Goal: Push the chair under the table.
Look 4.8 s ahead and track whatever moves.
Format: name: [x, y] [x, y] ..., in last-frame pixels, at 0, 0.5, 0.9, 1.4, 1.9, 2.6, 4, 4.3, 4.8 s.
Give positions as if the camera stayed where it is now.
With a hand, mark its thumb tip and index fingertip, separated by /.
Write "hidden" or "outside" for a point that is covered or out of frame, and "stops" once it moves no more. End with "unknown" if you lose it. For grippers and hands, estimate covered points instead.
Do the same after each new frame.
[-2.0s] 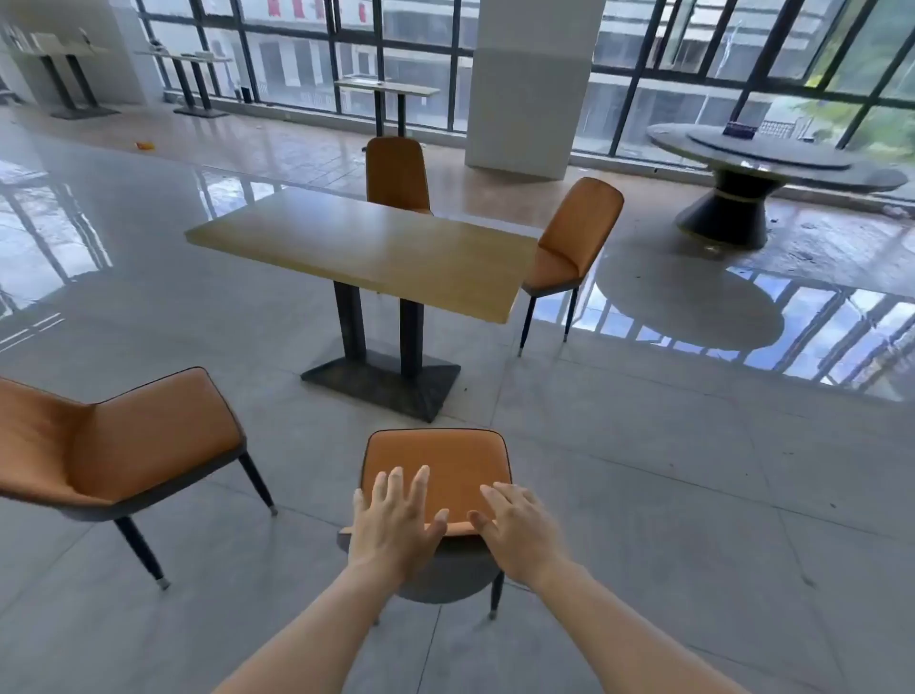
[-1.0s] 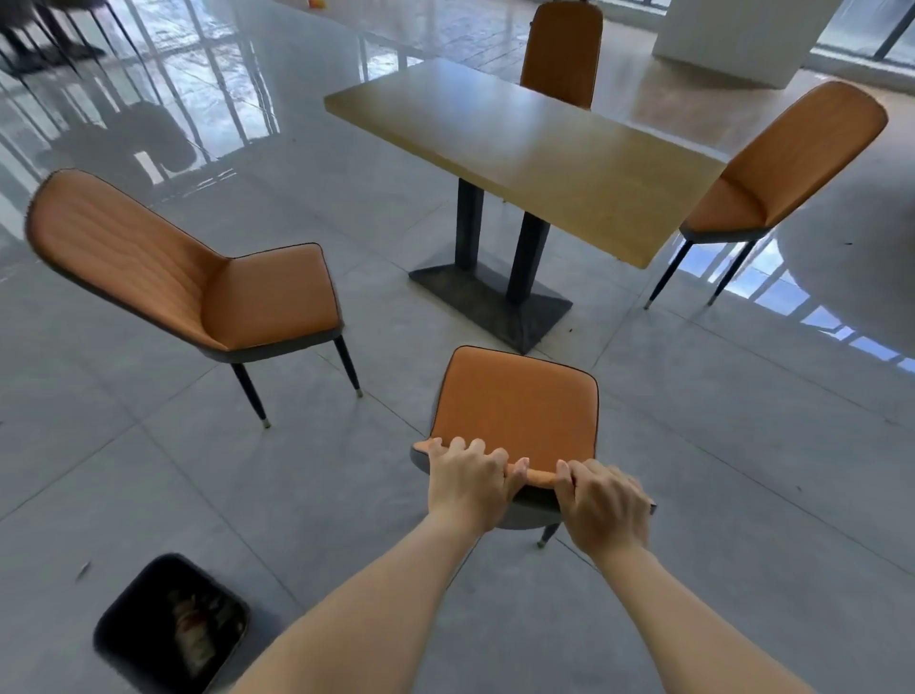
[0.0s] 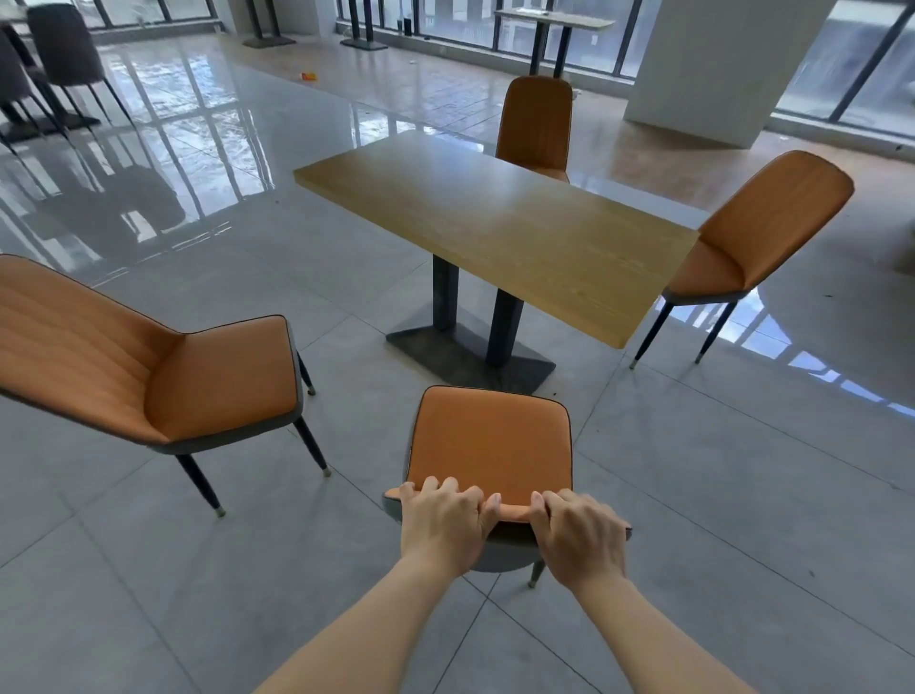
orange padded chair: [492, 468] [486, 439] [487, 422] [487, 419] [485, 422] [470, 442] stops
left hand: [494, 490]/[468, 510] [477, 442]/[454, 467] [472, 414]/[452, 439] [471, 407]/[453, 431] [453, 418]/[434, 426] [184, 431]/[177, 406] outside outside outside/[17, 293]
right hand: [540, 495]/[552, 530] [520, 452]/[530, 486] [509, 425]/[519, 460] [505, 413]/[516, 450] [501, 421]/[512, 430] [298, 382]/[306, 366] [28, 286]/[44, 278] outside/[13, 283] outside/[21, 303]

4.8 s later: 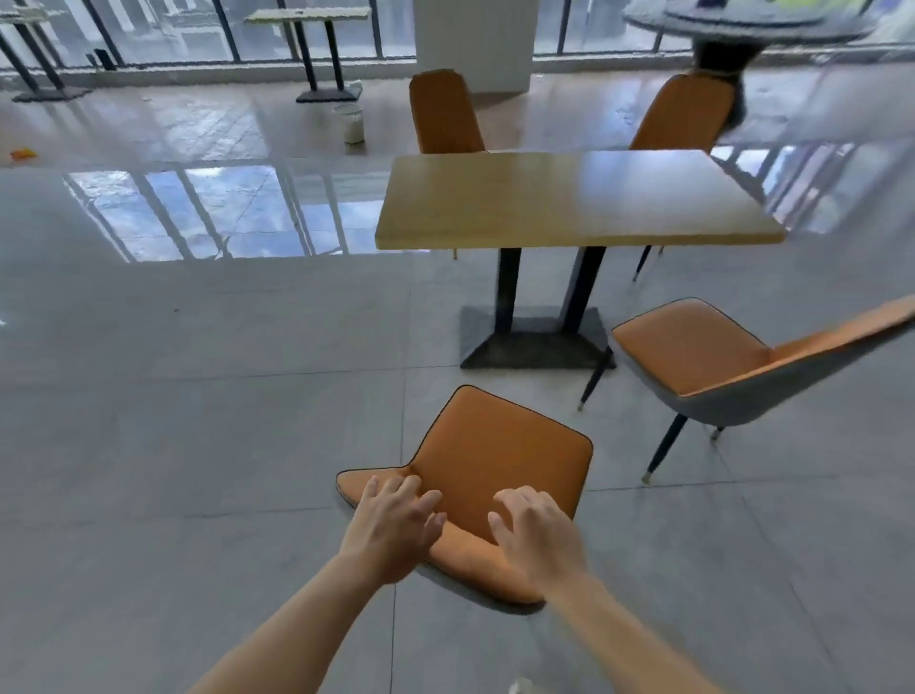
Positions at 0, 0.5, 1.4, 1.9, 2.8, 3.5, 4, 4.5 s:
orange padded chair: [479, 494] [483, 481] [508, 451] [521, 420] [530, 391] [536, 378] [537, 371] [535, 368]
left hand: [442, 511]/[434, 499] [426, 522]/[415, 524] [490, 487]/[485, 481] [540, 432]/[520, 445] [559, 384]/[540, 401] [559, 362]/[543, 380] [559, 357]/[543, 373] [563, 352]/[544, 371]
right hand: [489, 509]/[493, 493] [471, 542]/[481, 564] [554, 482]/[556, 504] [590, 429]/[592, 451] [605, 374]/[613, 400] [590, 373]/[609, 379] [590, 363]/[611, 372] [592, 355]/[607, 371]

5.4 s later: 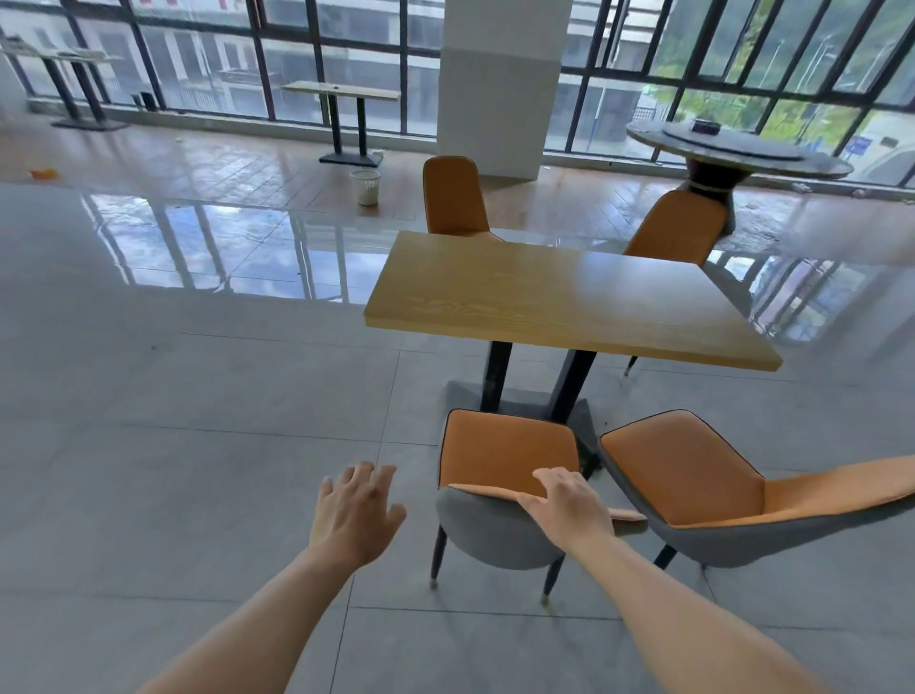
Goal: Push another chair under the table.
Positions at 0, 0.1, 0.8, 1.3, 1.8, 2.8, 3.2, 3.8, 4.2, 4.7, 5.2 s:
left hand: [401, 496]/[391, 460] [375, 481]/[366, 446] [240, 382]/[237, 356] [223, 289]/[217, 272] [211, 238]/[209, 227] [287, 172]/[288, 167] [323, 162]/[326, 160] [383, 145]/[388, 143] [422, 141]/[429, 139] [450, 150]/[462, 151] [459, 159]/[462, 168]
right hand: [518, 489]/[533, 470] [490, 474]/[505, 458] [326, 367]/[346, 354] [273, 269]/[288, 263] [249, 227]/[265, 225] [315, 175]/[326, 177] [345, 164]/[355, 166] [403, 154]/[412, 157] [433, 150]/[441, 155] [446, 152]/[450, 163] [452, 164]/[449, 171]

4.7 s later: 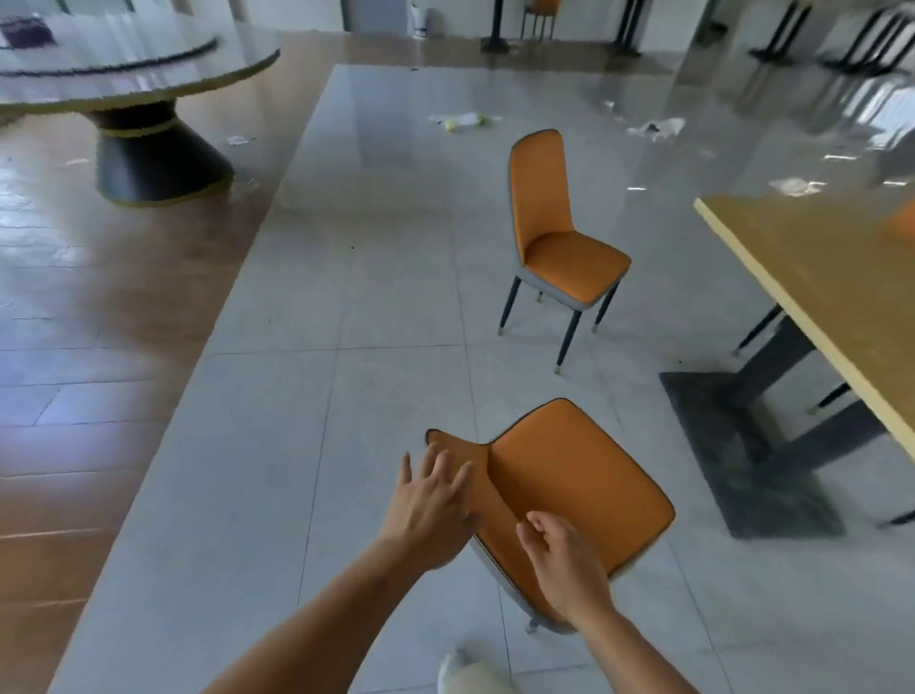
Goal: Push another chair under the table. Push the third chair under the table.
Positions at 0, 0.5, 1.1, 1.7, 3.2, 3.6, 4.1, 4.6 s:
orange padded chair: [543, 501] [541, 510] [536, 501] [578, 476] [657, 453] [659, 450] [657, 433] [657, 433]
left hand: [482, 507]/[470, 459] [477, 478]/[476, 474] [477, 484]/[456, 485] [529, 431]/[513, 431] [638, 392]/[623, 399] [636, 389]/[621, 394] [590, 321]/[599, 316] [482, 205]/[494, 198]
right hand: [519, 520]/[526, 510] [506, 507]/[507, 523] [530, 545]/[518, 573] [554, 477]/[552, 507] [669, 445]/[662, 467] [670, 436]/[664, 461] [631, 358]/[649, 366] [527, 233]/[547, 238]

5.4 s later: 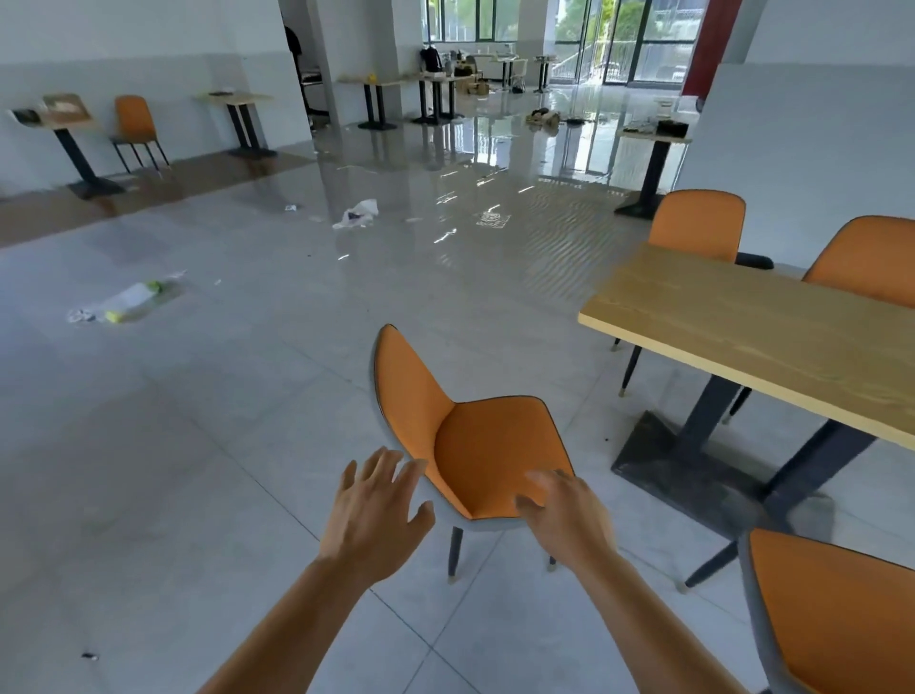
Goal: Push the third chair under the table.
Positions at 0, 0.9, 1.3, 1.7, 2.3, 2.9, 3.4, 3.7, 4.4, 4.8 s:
orange padded chair: [469, 444] [469, 444] [469, 444] [478, 438] [496, 443] [544, 444] [580, 444] [595, 444] stops
left hand: [429, 497]/[420, 463] [331, 359]/[348, 344] [363, 339]/[376, 333] [373, 331]/[388, 347] [401, 344]/[415, 360] [472, 360]/[472, 373] [526, 373]/[514, 381] [547, 373]/[532, 383] [551, 376]/[546, 386] [541, 359]/[547, 383]
right hand: [513, 490]/[525, 468] [371, 377]/[383, 377] [391, 362]/[402, 370] [391, 366]/[381, 381] [422, 383]/[410, 395] [499, 392]/[490, 409] [555, 399]/[546, 418] [583, 405]/[575, 424] [578, 390]/[575, 420] [586, 387]/[587, 419]

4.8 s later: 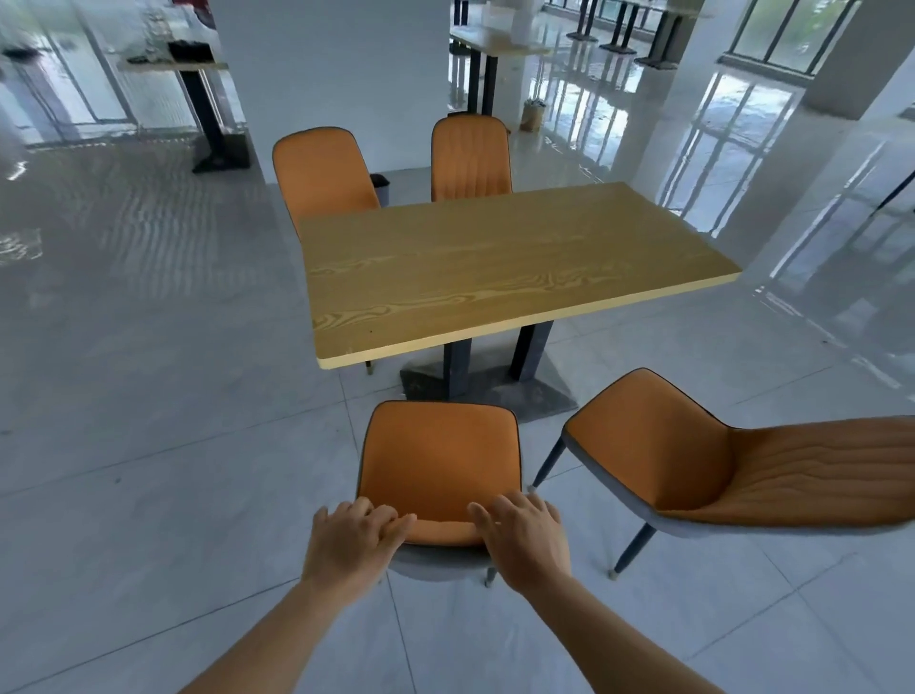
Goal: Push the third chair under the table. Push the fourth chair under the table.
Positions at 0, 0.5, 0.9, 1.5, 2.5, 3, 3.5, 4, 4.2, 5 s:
orange padded chair: [440, 481] [443, 478] [471, 478] [498, 480] [512, 487] [516, 486] [523, 486] [536, 491] [534, 490] [646, 509]
left hand: [405, 526]/[400, 513] [427, 558]/[410, 516] [511, 560]/[467, 522] [547, 549]/[494, 517] [545, 561]/[513, 523] [546, 564]/[515, 524] [547, 565]/[514, 527] [553, 534]/[518, 538] [549, 515]/[526, 520] [805, 467]/[775, 443]
right hand: [478, 502]/[491, 524] [469, 505]/[495, 539] [540, 494]/[563, 523] [570, 519]/[559, 500] [586, 537]/[564, 509] [578, 485]/[608, 517] [579, 488]/[608, 524] [580, 488]/[606, 518] [595, 488]/[615, 515] [856, 455]/[851, 453]

